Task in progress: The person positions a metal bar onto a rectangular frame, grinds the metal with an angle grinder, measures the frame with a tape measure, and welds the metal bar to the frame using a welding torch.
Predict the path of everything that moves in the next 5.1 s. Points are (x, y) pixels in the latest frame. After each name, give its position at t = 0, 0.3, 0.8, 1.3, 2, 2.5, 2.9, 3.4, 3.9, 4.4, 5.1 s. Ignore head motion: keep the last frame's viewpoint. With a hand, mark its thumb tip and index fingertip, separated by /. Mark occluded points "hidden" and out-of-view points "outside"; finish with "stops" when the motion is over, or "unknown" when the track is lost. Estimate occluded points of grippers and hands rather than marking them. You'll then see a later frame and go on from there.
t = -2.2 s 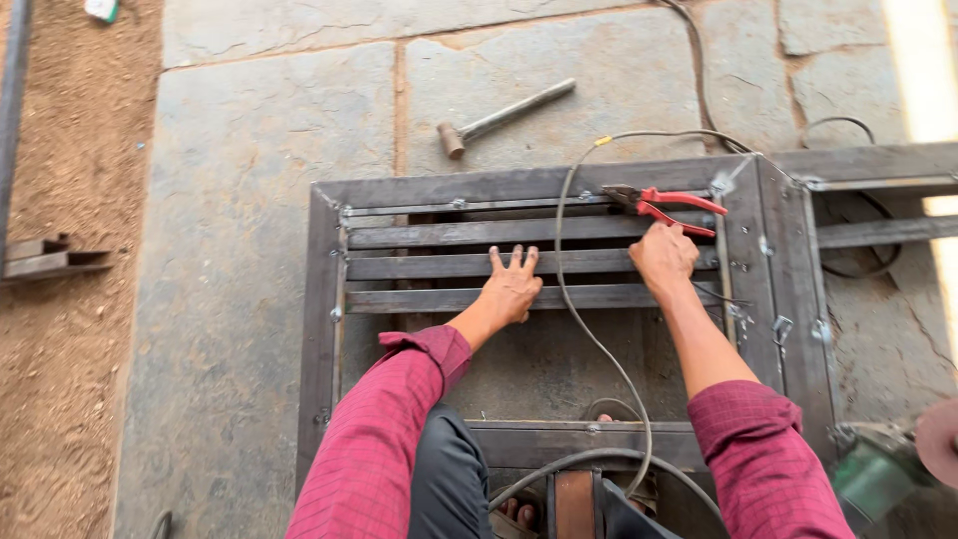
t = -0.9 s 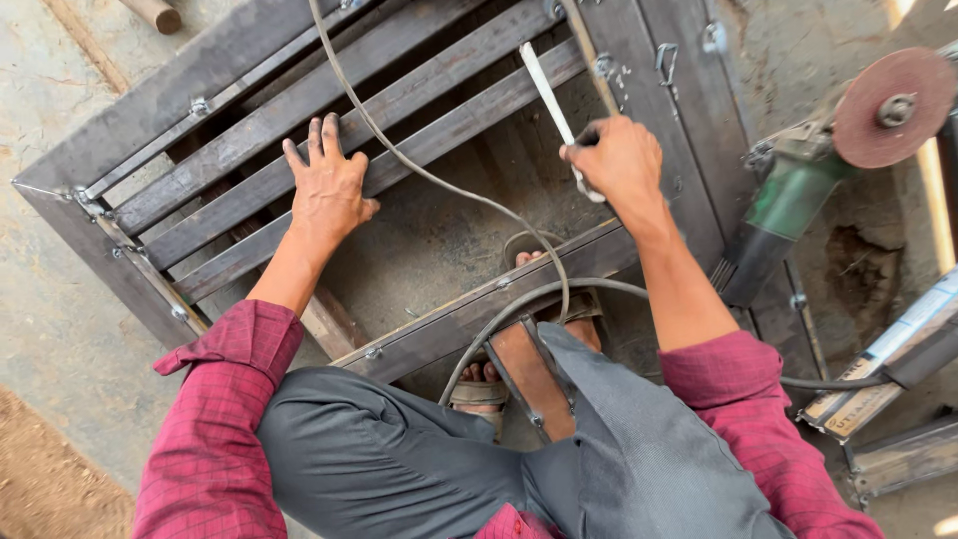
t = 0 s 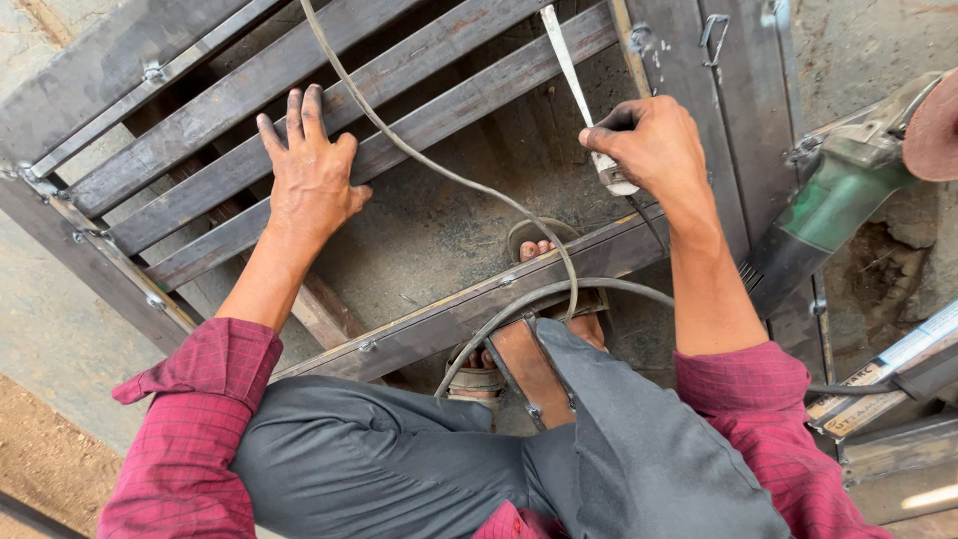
tape measure: (614, 171) (618, 170) (617, 166) (617, 170) (620, 170) (621, 171) (620, 172) (621, 169) (624, 165) stops
steel bar: (386, 148) (389, 149) (391, 148) (391, 149) (395, 146) (398, 144) stops
right hand: (586, 138)/(601, 134) (589, 135)/(605, 133) (589, 133)/(607, 129) (589, 134)/(605, 131) (589, 135)/(606, 130) (591, 135)/(608, 132) (590, 136)/(607, 133) (590, 134)/(608, 131) (591, 129)/(608, 125) (595, 130)/(611, 125) (600, 126)/(617, 122)

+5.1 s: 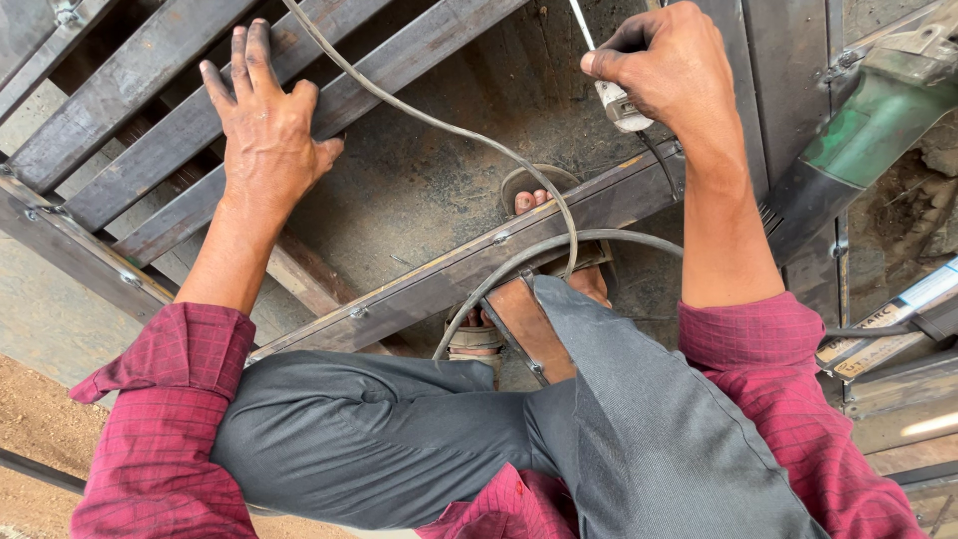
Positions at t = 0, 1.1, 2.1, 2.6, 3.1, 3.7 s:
tape measure: (623, 106) (630, 107) (542, 74) (543, 31) stops
welding electrode holder: (939, 319) (939, 319) (939, 319) (939, 319) outside (647, 201)
steel bar: (367, 82) (366, 80) (305, 60) (262, 27) (324, 55) (294, 109)
left hand: (341, 144)/(304, 115) (332, 146)/(298, 113) (293, 134)/(251, 93) (279, 116)/(233, 68) (334, 99)/(300, 52) (348, 102)/(318, 69)
right hand: (590, 63)/(609, 57) (602, 62)/(615, 60) (538, 96)/(565, 56) (927, 108)/outside outside (684, 90)/(738, 69)

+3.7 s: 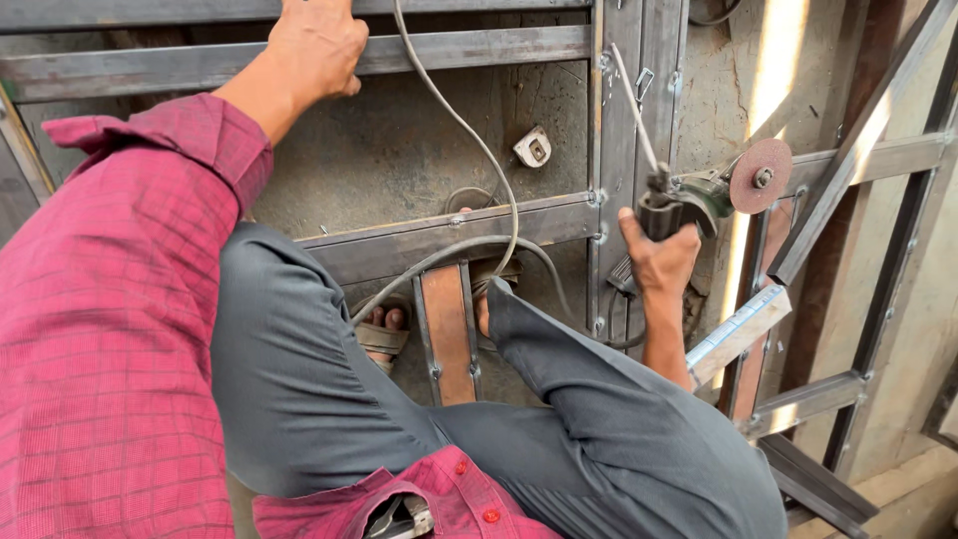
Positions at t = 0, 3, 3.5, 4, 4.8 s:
welding electrode holder: (662, 217) (593, 205) (651, 188) (733, 91) (709, 93)
steel bar: (299, 63) hidden hidden hidden (311, 42)
right hand: (625, 212)/(655, 216) (584, 206)/(609, 190) (628, 183)/(663, 177) (710, 85)/(738, 90) (698, 77)/(702, 99)

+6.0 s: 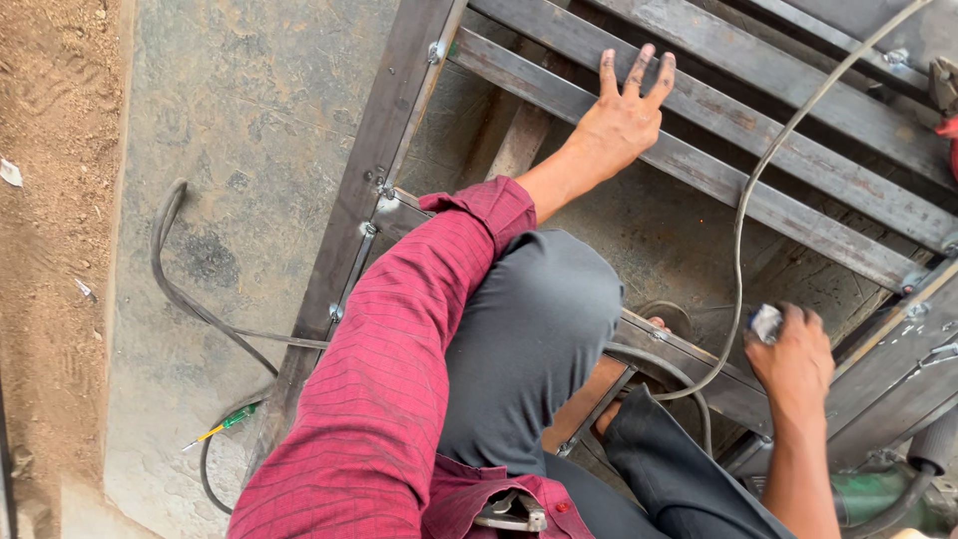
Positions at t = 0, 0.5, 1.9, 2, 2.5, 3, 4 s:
tape measure: (765, 322) (922, 316) (411, 214) (409, 208) (419, 200) (423, 197) (425, 190)
left hand: (638, 122)/(639, 103) (647, 116)/(646, 96) (429, 203)/(421, 201) (427, 201)/(418, 202) (433, 191)/(423, 194) stops
right hand: (751, 334)/(785, 306) (894, 336)/(936, 289) (603, 151)/(634, 105) (598, 159)/(626, 105) (631, 149)/(635, 126) (636, 145)/(640, 124) (635, 155)/(643, 118)

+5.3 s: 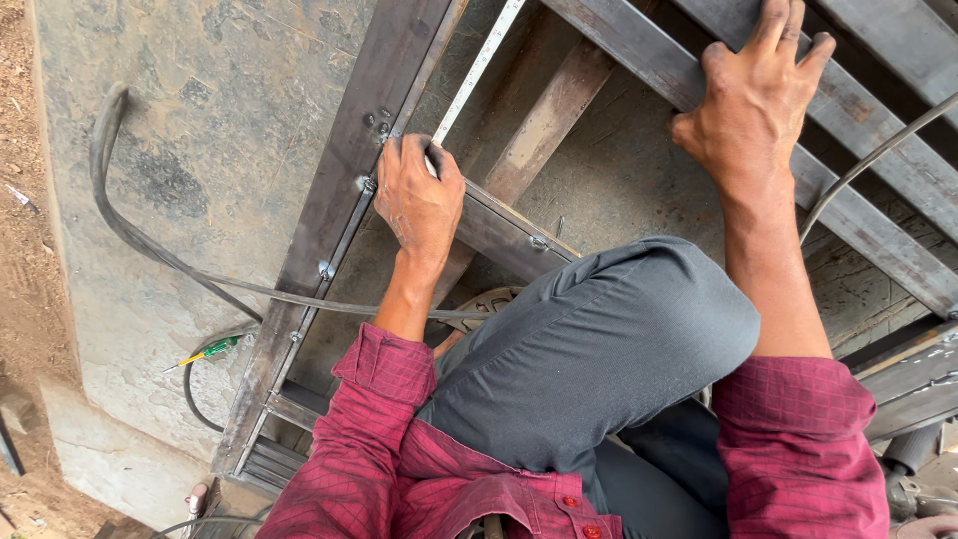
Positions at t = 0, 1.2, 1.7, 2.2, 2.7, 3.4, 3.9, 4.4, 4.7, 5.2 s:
tape measure: (428, 160) (432, 155) (434, 149) (434, 152) (434, 149) (439, 140) (441, 127) (437, 163) (435, 173) (435, 173)
steel bar: (733, 123) (737, 128) (737, 128) (744, 121) (751, 127) (744, 120) (755, 126) (758, 120) (768, 122) (783, 126)
left hand: (437, 147)/(428, 146) (435, 145)/(427, 147) (436, 144)/(428, 147) (437, 145)/(428, 146) (436, 144)/(427, 145) (441, 145)/(431, 147) (445, 140)/(432, 142) (465, 174)/(431, 147) (607, 120)/(630, 60) (700, 16)/outside
right hand: (703, 122)/(719, 77) (693, 125)/(714, 76) (690, 122)/(714, 71) (691, 125)/(718, 73) (700, 126)/(723, 75) (691, 124)/(722, 73) (684, 116)/(725, 67) (697, 108)/(736, 56) (699, 108)/(737, 44) (710, 108)/(742, 42)

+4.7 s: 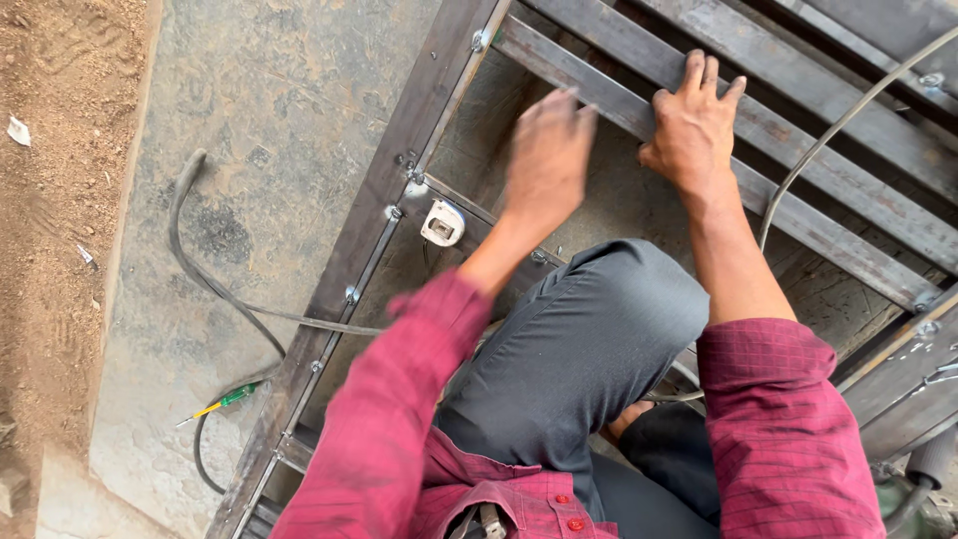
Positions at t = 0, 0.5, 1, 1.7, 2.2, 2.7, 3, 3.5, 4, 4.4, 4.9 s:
tape measure: (442, 223) (442, 223) (442, 223) (442, 223) (476, 244) (504, 221) (460, 186) (466, 151) (471, 157) stops
steel bar: (700, 160) (715, 165) (702, 156) (766, 187) (766, 187) (766, 187) (719, 177) (699, 166) (706, 170) stops
short dark metal tube piece: hidden hidden (868, 179) (699, 191) (667, 200) (689, 140) hidden hidden hidden hidden hidden
left hand: (571, 157)/(580, 112) (640, 96)/(635, 80) (619, 92)/(615, 79) (601, 205)/(589, 152) (533, 239)/(489, 206) (539, 227)/(520, 210) (468, 181)/(455, 183) (466, 140)/(456, 144) (470, 143)/(460, 147) (471, 145)/(461, 148) (472, 147)/(465, 156)
right hand: (647, 155)/(665, 107) (655, 155)/(668, 106) (832, 172)/(861, 153) (685, 200)/(699, 182) (643, 208)/(649, 192) (645, 166)/(654, 144) (629, 162)/(660, 109) (639, 154)/(656, 129) (648, 154)/(660, 126) (651, 153)/(660, 123) (654, 160)/(657, 118)

